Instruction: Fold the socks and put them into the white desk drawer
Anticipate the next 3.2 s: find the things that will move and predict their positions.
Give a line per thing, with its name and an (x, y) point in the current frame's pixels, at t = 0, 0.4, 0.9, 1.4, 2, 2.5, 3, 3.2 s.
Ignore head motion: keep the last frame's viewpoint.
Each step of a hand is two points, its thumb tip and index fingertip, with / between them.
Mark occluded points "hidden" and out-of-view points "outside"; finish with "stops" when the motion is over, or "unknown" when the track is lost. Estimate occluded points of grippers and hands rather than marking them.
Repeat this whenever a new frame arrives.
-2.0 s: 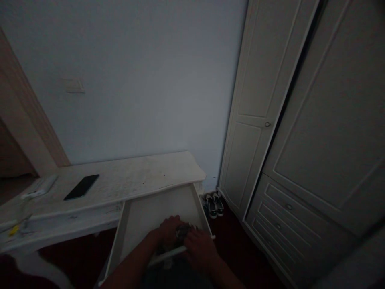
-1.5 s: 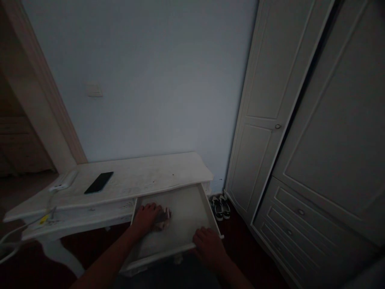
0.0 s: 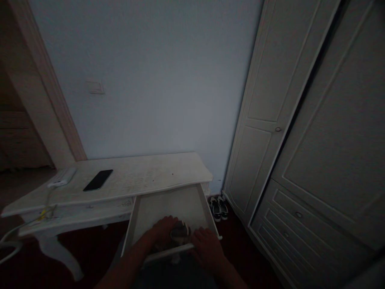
patterned brown cloth: (178, 233) (162, 234) (160, 220) (160, 215) (160, 201) (177, 194) (197, 196) (200, 211)
left hand: (170, 245)/(179, 222) (152, 244)/(165, 222) (150, 221)/(160, 211) (152, 212)/(160, 209) (152, 204)/(156, 196) (171, 197)/(172, 195) (195, 201)/(196, 193) (200, 219)/(200, 208)
right hand: (188, 251)/(190, 241) (188, 252)/(191, 243) (188, 251)/(191, 242) (189, 252)/(192, 243) (188, 255)/(191, 243) (183, 261)/(192, 245) (188, 249)/(194, 247) (190, 250)/(195, 248)

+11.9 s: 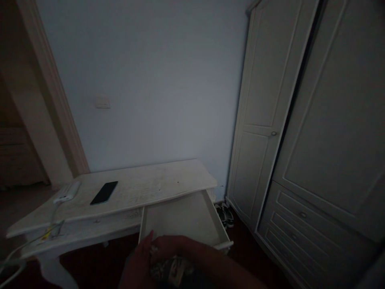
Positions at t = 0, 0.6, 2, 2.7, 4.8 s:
patterned brown cloth: (171, 268) (211, 239) (169, 240) (193, 229) (243, 246)
left hand: (151, 267)/(152, 234) (163, 270)/(157, 267) (163, 271)/(164, 247) (164, 271)/(158, 270) (161, 270)/(158, 256)
right hand: (155, 261)/(151, 254) (206, 238)/(199, 225) (167, 247)/(164, 228) (198, 246)/(191, 219) (226, 233)/(222, 222)

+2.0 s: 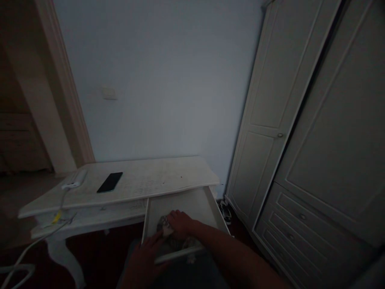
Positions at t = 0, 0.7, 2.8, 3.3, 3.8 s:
patterned brown cloth: (171, 232) (194, 223) (243, 242) (245, 243) (247, 244)
left hand: (165, 260)/(166, 238) (166, 260)/(160, 259) (163, 259)/(159, 246) (164, 261)/(161, 252) (163, 260)/(161, 247)
right hand: (169, 238)/(166, 220) (199, 239)/(193, 213) (228, 229)/(224, 218) unknown

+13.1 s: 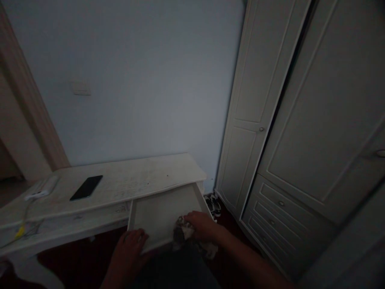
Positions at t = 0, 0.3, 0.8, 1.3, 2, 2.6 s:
patterned brown cloth: (189, 235) (196, 232) (175, 238) (175, 238) (152, 249) (152, 249)
left hand: (150, 250)/(150, 239) (153, 249)/(149, 245) (150, 250)/(148, 248) (152, 249)/(150, 248) (140, 252)/(146, 250) (140, 252)/(146, 249)
right hand: (189, 240)/(183, 225) (192, 239)/(189, 221) (180, 248)/(175, 228) (175, 249)/(175, 228) (152, 263)/(155, 238) (153, 263)/(155, 238)

